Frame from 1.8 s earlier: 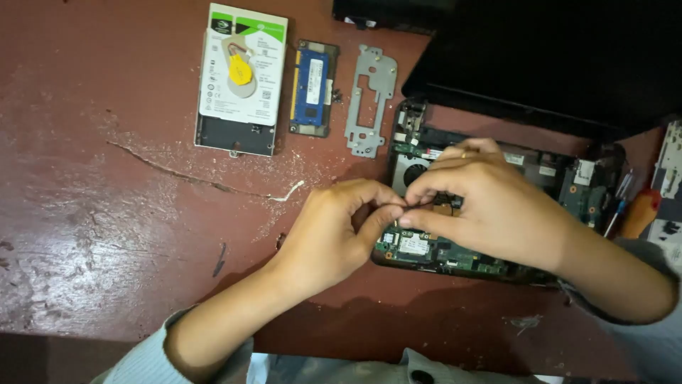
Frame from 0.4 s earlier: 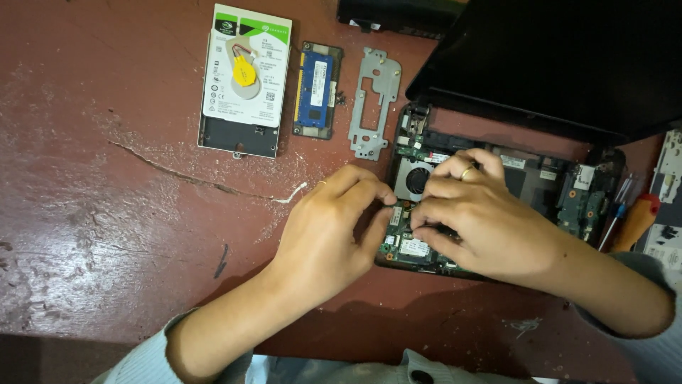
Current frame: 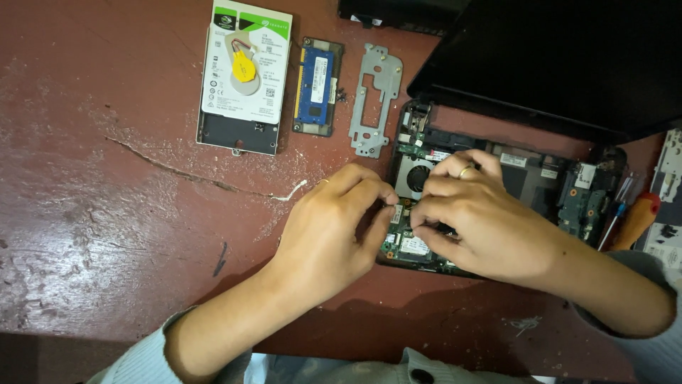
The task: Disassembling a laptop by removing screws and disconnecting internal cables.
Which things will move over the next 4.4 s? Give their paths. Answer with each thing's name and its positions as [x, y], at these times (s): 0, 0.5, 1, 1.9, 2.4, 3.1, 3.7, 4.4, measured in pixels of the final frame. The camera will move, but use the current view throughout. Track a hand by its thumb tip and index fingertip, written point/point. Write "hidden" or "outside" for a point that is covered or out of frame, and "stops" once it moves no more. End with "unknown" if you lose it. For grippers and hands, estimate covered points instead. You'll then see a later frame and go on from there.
left hand: [388, 211]/[391, 201] [387, 211]/[393, 202] [389, 211]/[394, 201] [395, 211]/[401, 199] [436, 258]/[462, 214] [399, 261]/[424, 217] [405, 265]/[435, 226] [272, 274]/[246, 214]
right hand: [413, 237]/[420, 234] [413, 238]/[419, 236] [410, 236]/[420, 242] [446, 216]/[433, 186] [470, 275]/[474, 254] [470, 284]/[461, 261] [490, 289]/[486, 267] [515, 281]/[522, 283]

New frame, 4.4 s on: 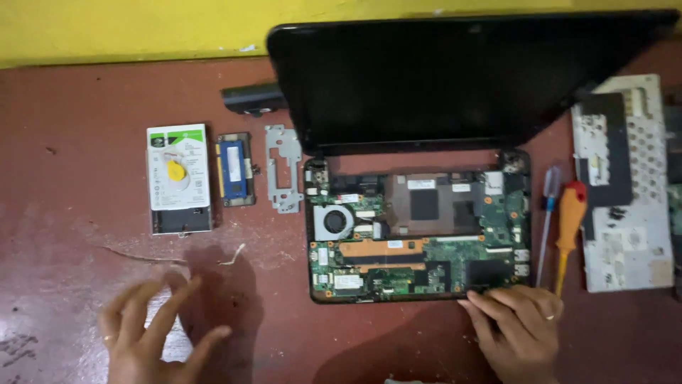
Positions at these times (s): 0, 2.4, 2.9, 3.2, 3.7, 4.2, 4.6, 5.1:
orange screwdriver with red cap: [566, 235] [567, 221] [553, 259] [541, 290] [512, 366] outside outside outside
tiny black screw: hidden hidden hidden hidden [355, 379] outside [403, 347] [379, 336]
right hand: [463, 296]/[469, 296] [552, 234]/[574, 217] unknown

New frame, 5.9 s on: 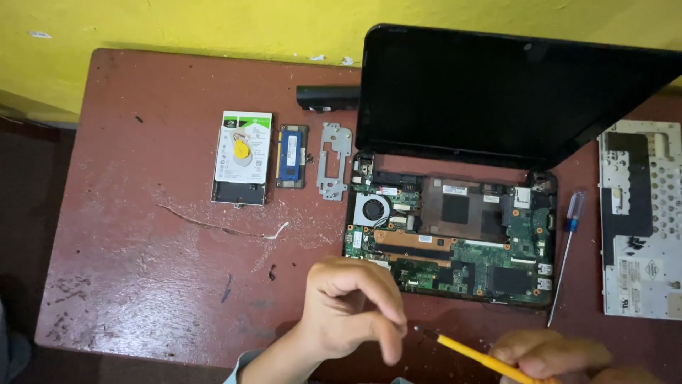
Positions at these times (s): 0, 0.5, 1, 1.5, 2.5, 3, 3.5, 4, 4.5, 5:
orange screwdriver with red cap: [520, 375] [502, 374] [472, 377] [598, 356] [584, 277] [487, 198] [428, 161] [464, 166] [444, 167] [423, 155]
tiny black screw: [417, 329] [403, 335] [400, 322] [436, 284] [470, 248] [390, 183] hidden hidden hidden hidden
left hand: [401, 343]/[397, 317] [395, 348]/[395, 319] [398, 338]/[396, 311] [383, 295]/[377, 231] [350, 177]/[339, 186] [353, 173]/[346, 183] [350, 175]/[362, 174] [346, 176]/[356, 182] [350, 177]/[366, 178] [344, 175]/[365, 178]
right hand: outside/[578, 383] outside/[568, 379] outside/[485, 380] [654, 375]/[598, 344] [607, 284]/[571, 259] [500, 206]/[482, 189] [400, 169]/[409, 152] [439, 169]/[446, 158] [418, 169]/[426, 156] [395, 160]/[403, 146]

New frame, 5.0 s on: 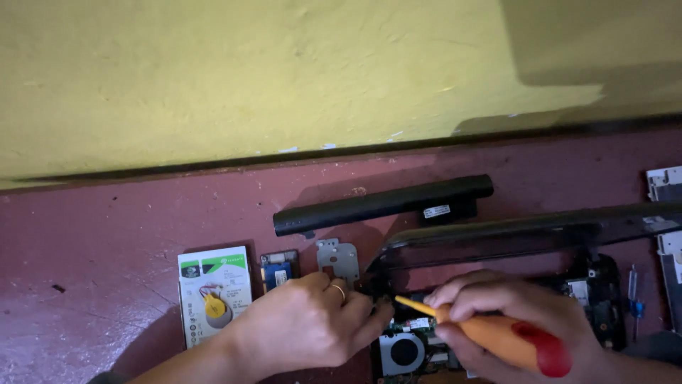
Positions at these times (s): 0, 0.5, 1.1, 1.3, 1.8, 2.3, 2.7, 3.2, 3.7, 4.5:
orange screwdriver with red cap: [482, 330] [441, 362] [422, 335] [417, 339] [414, 364] [422, 363] [547, 351] [620, 345] [663, 341] outside
left hand: [358, 306]/[386, 306] [364, 309]/[372, 311] [348, 320]/[380, 305] [400, 363]/[391, 305] [381, 350]/[447, 345] [395, 361]/[435, 373] [428, 353]/[411, 357] [427, 363]/[433, 326] outside outside
right hand: [440, 330]/[448, 315] outside/[408, 329] outside/[413, 339] outside/[490, 372] outside/[409, 374] outside [470, 374]/[436, 358] [419, 379]/[429, 343] outside/[669, 287] [594, 320]/[582, 304]

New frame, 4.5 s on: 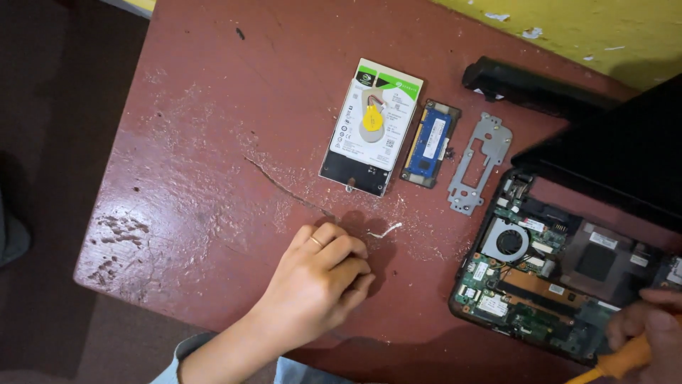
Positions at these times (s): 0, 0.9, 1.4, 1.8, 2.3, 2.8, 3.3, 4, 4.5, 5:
orange screwdriver with red cap: [620, 362] outside outside outside outside outside outside outside outside outside
tiny black screw: hidden outside outside [605, 340] outside outside outside hidden hidden hidden
left hand: [372, 272]/[363, 274] outside outside outside [658, 368]/[678, 318] [636, 322]/[681, 269] [634, 320]/outside outside outside outside
right hand: [661, 310]/[649, 297] outside outside/[642, 381] outside outside outside outside outside outside outside

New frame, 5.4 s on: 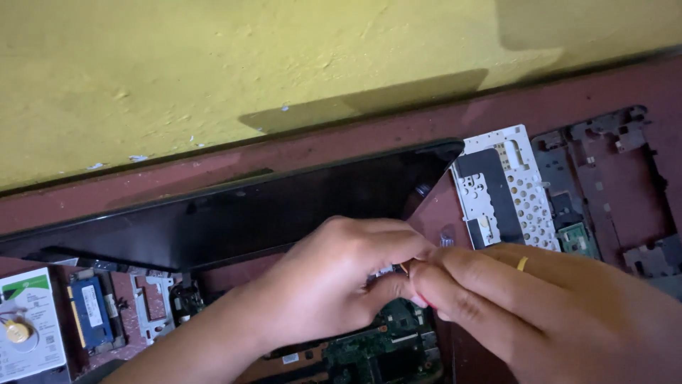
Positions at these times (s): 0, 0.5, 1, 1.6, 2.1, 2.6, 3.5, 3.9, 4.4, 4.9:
orange screwdriver with red cap: [413, 273] [440, 264] [586, 308] outside outside outside outside [268, 350] [235, 367] [220, 362]
tiny black screw: hidden hidden hidden hidden hidden outside outside [200, 332] [188, 338] hidden
left hand: [422, 277]/[415, 282] [411, 269]/[435, 274] outside outside outside outside outside outside/[232, 374] outside/[232, 376] outside/[133, 349]
right hand: outside/[414, 266] [452, 290]/[444, 244] [639, 273]/[609, 251] [370, 359]/[362, 329] outside/[360, 328] outside outside [261, 361]/[269, 346] outside outside/[261, 378]

